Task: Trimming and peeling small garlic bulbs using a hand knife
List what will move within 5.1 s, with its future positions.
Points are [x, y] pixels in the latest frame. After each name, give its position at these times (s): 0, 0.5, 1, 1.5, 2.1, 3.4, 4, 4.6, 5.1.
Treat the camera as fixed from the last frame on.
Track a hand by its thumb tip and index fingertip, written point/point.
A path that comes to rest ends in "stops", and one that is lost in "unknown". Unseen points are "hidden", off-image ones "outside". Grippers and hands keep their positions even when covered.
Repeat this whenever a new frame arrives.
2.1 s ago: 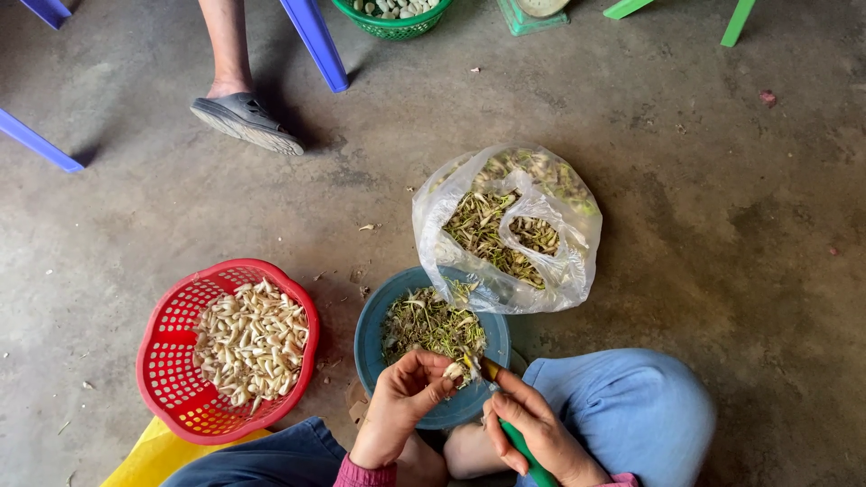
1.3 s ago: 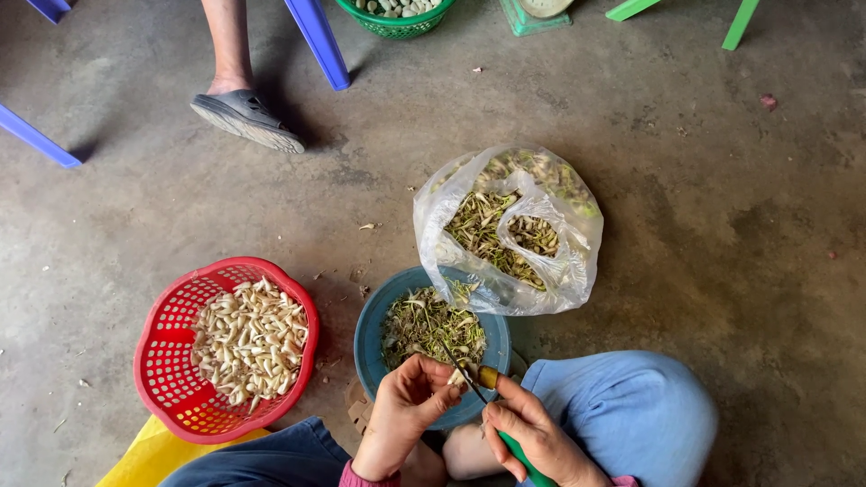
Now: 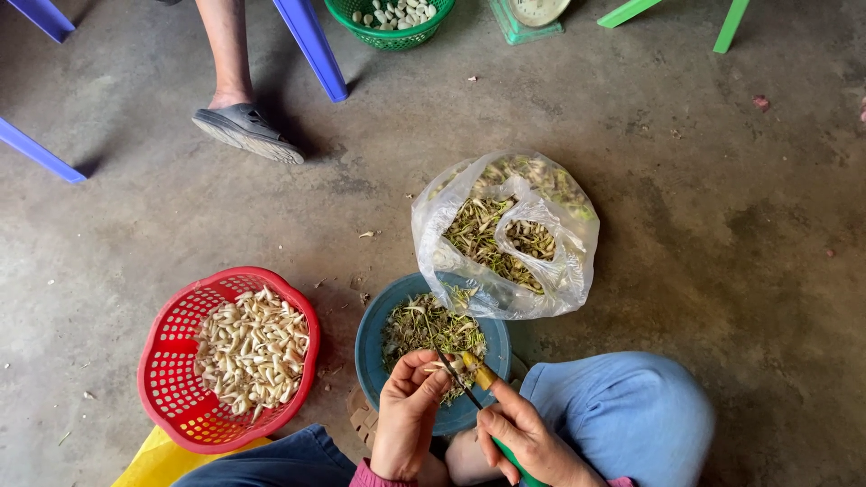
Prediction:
green-handled knife: [486, 418] [488, 412] [494, 416] [495, 416] [489, 413] [484, 410] [474, 433] [464, 414] [485, 411]
left hand: [439, 378]/[435, 355] [448, 380]/[443, 357] [453, 384]/[450, 374] [454, 384]/[447, 365] [453, 381]/[447, 369] [454, 384]/[450, 374] [448, 414]/[449, 408] [440, 312]/[447, 305] [465, 329]/[462, 320]
right hand: [482, 415]/[463, 372] [487, 408]/[468, 366] [491, 409]/[469, 365] [493, 405]/[471, 370] [489, 409]/[468, 371] [484, 412]/[467, 371] [468, 423]/[454, 392] [468, 421]/[449, 391] [485, 400]/[464, 370]

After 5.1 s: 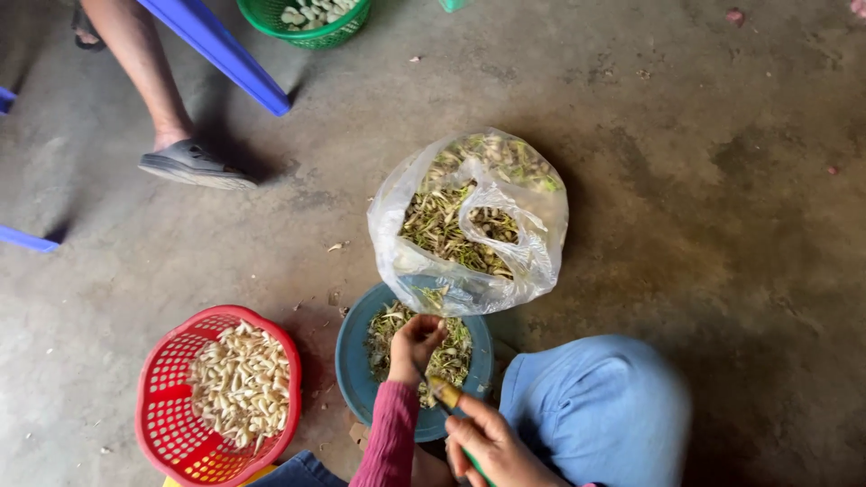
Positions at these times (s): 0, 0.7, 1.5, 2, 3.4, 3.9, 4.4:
green-handled knife: [455, 433] [440, 462] [437, 458] [437, 450] [433, 440] [436, 433] [426, 445]
small garlic bulb: [438, 326] [402, 421] [407, 426] [404, 413] stops
left hand: [445, 334]/[441, 324] [403, 438]/[396, 424] [410, 443]/[403, 429] [402, 429]/[403, 407] [403, 422]/[399, 408] [402, 423]/[397, 411] [401, 418]/[395, 401]
right hand: [452, 422]/[431, 390] [439, 455]/[415, 418] [435, 455]/[415, 421] [431, 449]/[419, 400] [434, 447]/[420, 409] [435, 447]/[423, 419] [428, 456]/[420, 396]

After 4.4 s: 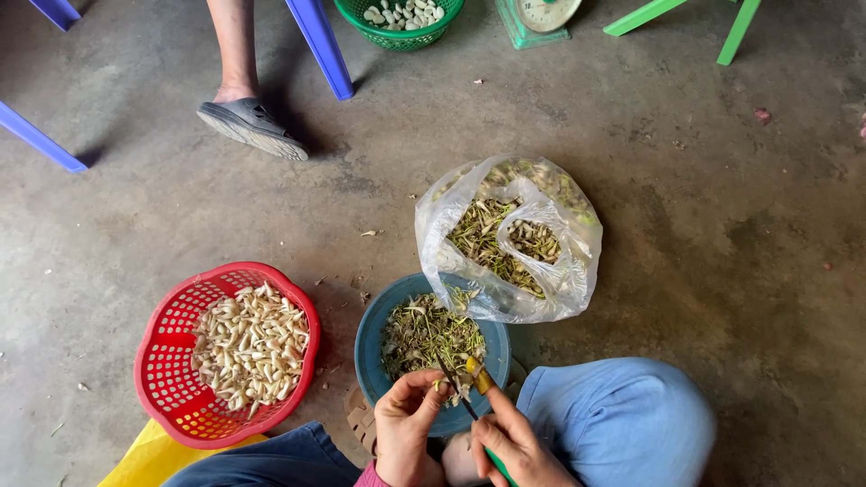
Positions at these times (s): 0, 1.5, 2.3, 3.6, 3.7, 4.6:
green-handled knife: [475, 418] [478, 422] [499, 415] [491, 408] [501, 410] [483, 410]
right hand: [478, 427]/[470, 373] [482, 428]/[464, 388] [499, 402]/[489, 408] [490, 408]/[479, 372] [502, 398]/[486, 374] [482, 414]/[473, 378]

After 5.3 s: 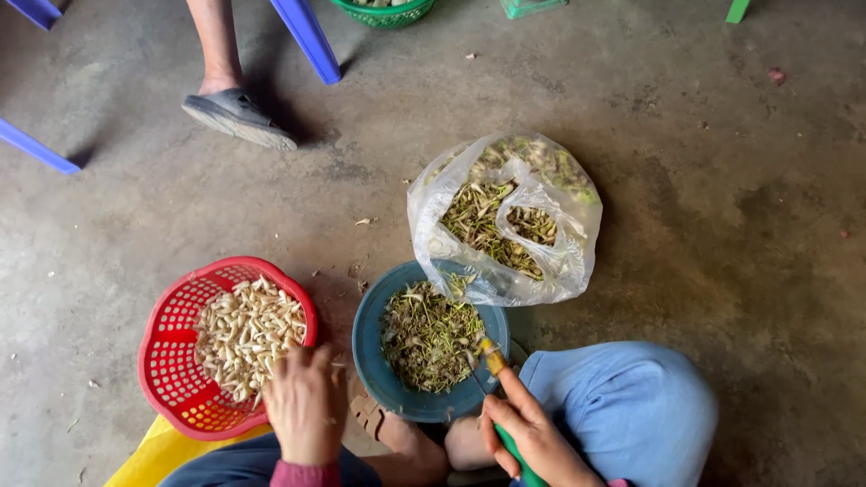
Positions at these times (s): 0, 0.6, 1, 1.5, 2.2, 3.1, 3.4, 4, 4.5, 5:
green-handled knife: [497, 417] [546, 400] [519, 406] [483, 415] [483, 411] [504, 409] [484, 417] [485, 411] [486, 402] [488, 403]
small garlic bulb: hidden hidden [458, 334] hidden hidden [460, 381] [452, 380] [451, 390] [450, 378] [455, 373]
left hand: [339, 371]/[334, 348] [449, 345]/[456, 340] [460, 346]/[458, 332] [450, 391]/[441, 384] [452, 392]/[444, 387] [450, 389]/[459, 379] [444, 385]/[451, 379] [451, 393]/[452, 390] [447, 384]/[452, 365] [444, 380]/[455, 364]
right hand: [490, 404]/[475, 366] [540, 382]/[513, 360] [516, 402]/[498, 370] [480, 430]/[464, 386] [483, 425]/[466, 385] [501, 412]/[474, 373] [484, 431]/[470, 387] [484, 427]/[469, 383] [486, 417]/[476, 367] [490, 415]/[479, 360]

